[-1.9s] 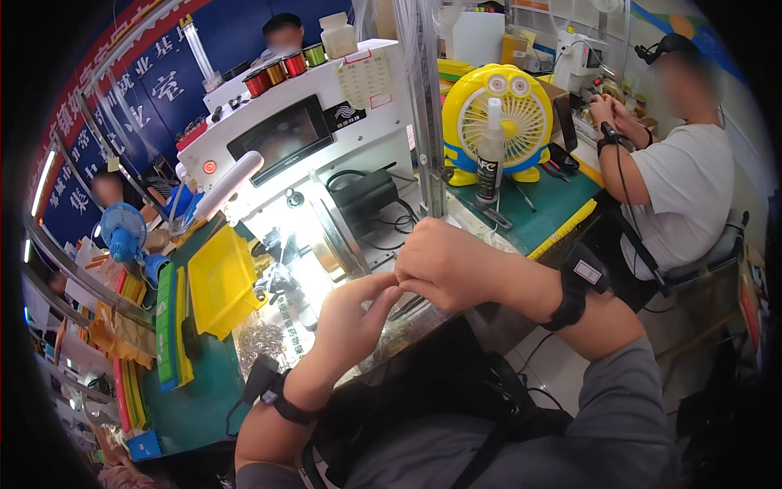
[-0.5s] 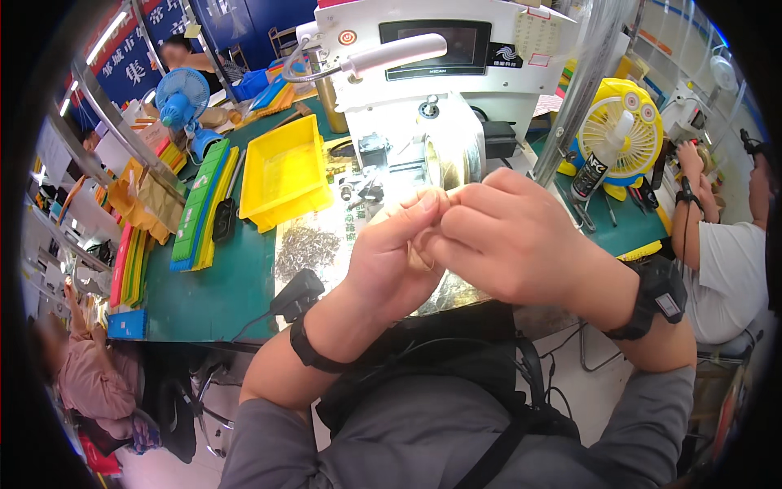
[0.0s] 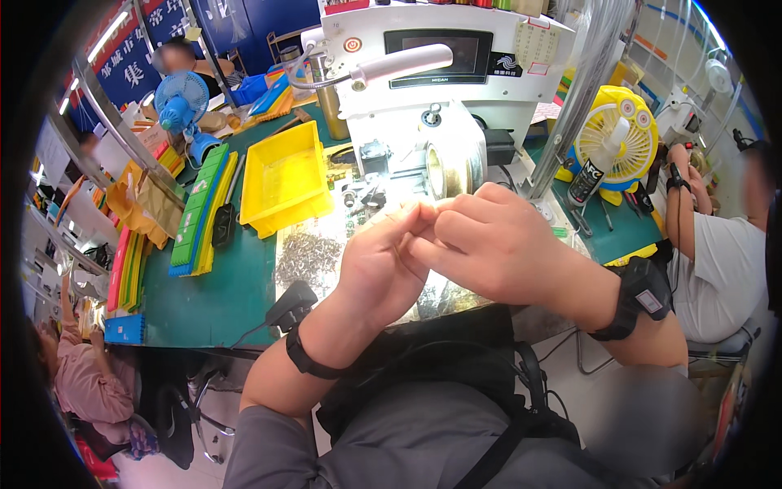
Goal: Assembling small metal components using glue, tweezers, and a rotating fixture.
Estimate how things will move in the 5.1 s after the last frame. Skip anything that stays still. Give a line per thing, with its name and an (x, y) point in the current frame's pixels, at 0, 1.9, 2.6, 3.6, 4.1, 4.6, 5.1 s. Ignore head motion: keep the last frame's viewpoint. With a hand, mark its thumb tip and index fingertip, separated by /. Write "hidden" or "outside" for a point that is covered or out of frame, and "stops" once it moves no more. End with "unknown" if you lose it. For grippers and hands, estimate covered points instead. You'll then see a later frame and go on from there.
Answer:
small metal fishhooks tied to clear line: hidden (420, 273) (427, 256) hidden hidden (405, 255) (408, 254)
left hand: (403, 206)/(430, 209) (385, 203)/(423, 210) (419, 264)/(422, 245) (356, 245)/(353, 241) (367, 251)/(366, 246) (392, 262)/(394, 253) (400, 263)/(401, 253)
right hand: (449, 256)/(446, 250) (430, 277)/(437, 272) (436, 265)/(438, 259) unknown

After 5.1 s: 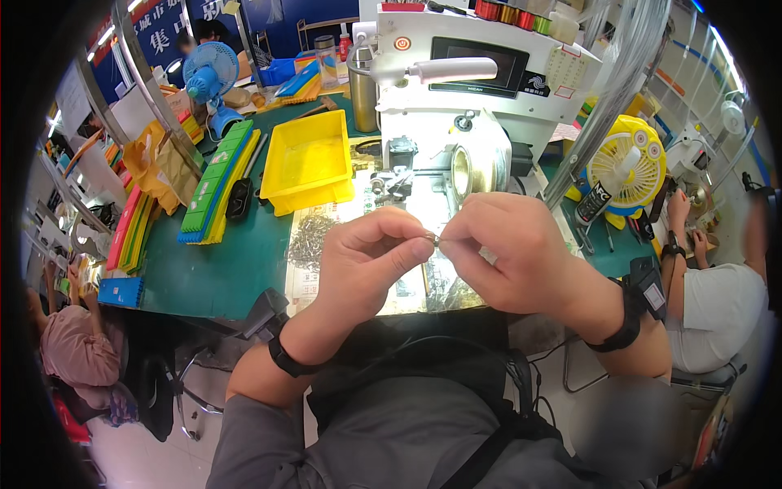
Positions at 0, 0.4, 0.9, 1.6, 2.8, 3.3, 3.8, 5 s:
small metal fishhooks tied to clear line: (435, 241) (435, 243) (430, 242) (502, 232) (631, 286) (631, 277) hidden hidden
left hand: (424, 249)/(427, 240) (422, 249)/(424, 240) (416, 243)/(418, 235) (404, 252)/(424, 233) (531, 314)/(573, 282) unknown
right hand: (456, 249)/(461, 246) (457, 249)/(461, 248) (449, 255)/(444, 249) (533, 243)/(515, 244) (633, 285)/(628, 288) (632, 277)/(628, 281) (588, 319)/(585, 318) (605, 309)/(602, 306)

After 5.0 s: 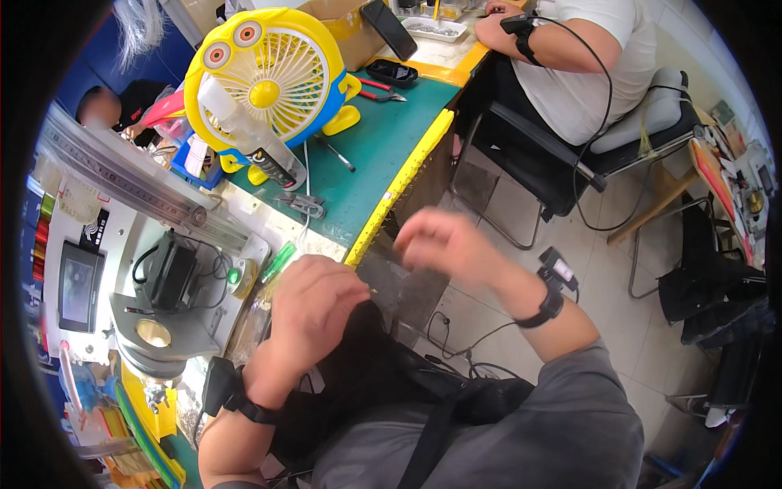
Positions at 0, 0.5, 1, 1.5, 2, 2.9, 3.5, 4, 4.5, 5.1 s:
small metal fishhooks tied to clear line: hidden (428, 162) (426, 162) (427, 165) (411, 184) (371, 233) (437, 153) (436, 157) hidden hidden
left hand: (361, 291)/(358, 286) (365, 231)/(361, 226) (365, 232)/(362, 227) (364, 232)/(361, 228) (365, 233)/(361, 229) (362, 236)/(360, 231) (364, 232)/(364, 218) (362, 230)/(360, 222) (360, 228)/(360, 223) (349, 237)/(351, 227)
right hand: (412, 244)/(409, 239) (432, 162)/(430, 163) (431, 162)/(433, 161) (432, 166)/(435, 163) (446, 175)/(447, 166) (377, 226)/(374, 239) (444, 154)/(442, 161) (438, 155)/(438, 161) (461, 154)/(451, 163) (450, 167)/(446, 170)

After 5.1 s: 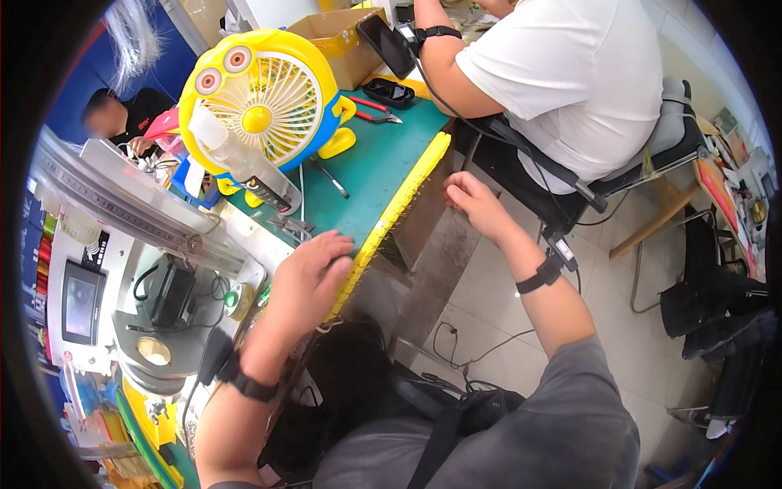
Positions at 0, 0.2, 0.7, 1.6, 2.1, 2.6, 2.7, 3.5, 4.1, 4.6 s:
small silver fishhook: hidden hidden hidden (209, 466) (218, 458) (158, 421) (161, 419) (181, 397) hidden hidden
left hand: (341, 263)/(343, 253) (307, 376)/(303, 348) (230, 473)/(219, 459) (209, 473)/(211, 469) (218, 463)/(219, 453) (161, 427)/(157, 422) (163, 425)/(159, 421) (184, 403)/(188, 411) (193, 408)/(188, 404) (195, 442)/(178, 428)
right hand: (446, 188)/(443, 190) (460, 191)/(457, 193) (323, 267)/(324, 276) (267, 457)/(249, 448) (218, 470)/(211, 467) (165, 386)/(172, 386) (161, 382)/(169, 382) (157, 384)/(162, 385) (166, 391)/(171, 388) (156, 287)/(157, 284)

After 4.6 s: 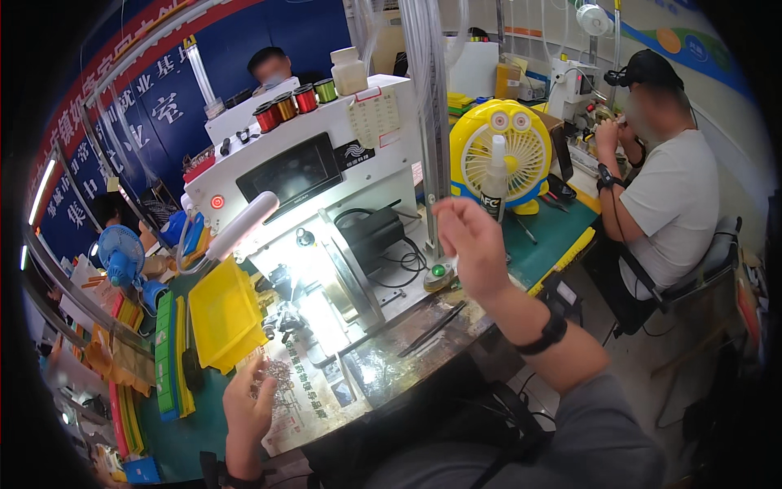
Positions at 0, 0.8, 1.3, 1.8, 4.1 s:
left hand: (275, 381)/(262, 358) (299, 393)/(295, 381) (309, 394)/(307, 381) (377, 394)/(381, 391) (328, 396)/(325, 395)
right hand: (438, 218)/(431, 218) (484, 139)/(473, 141) (485, 128)/(477, 127) (394, 356)/(394, 353) (394, 303)/(393, 308)

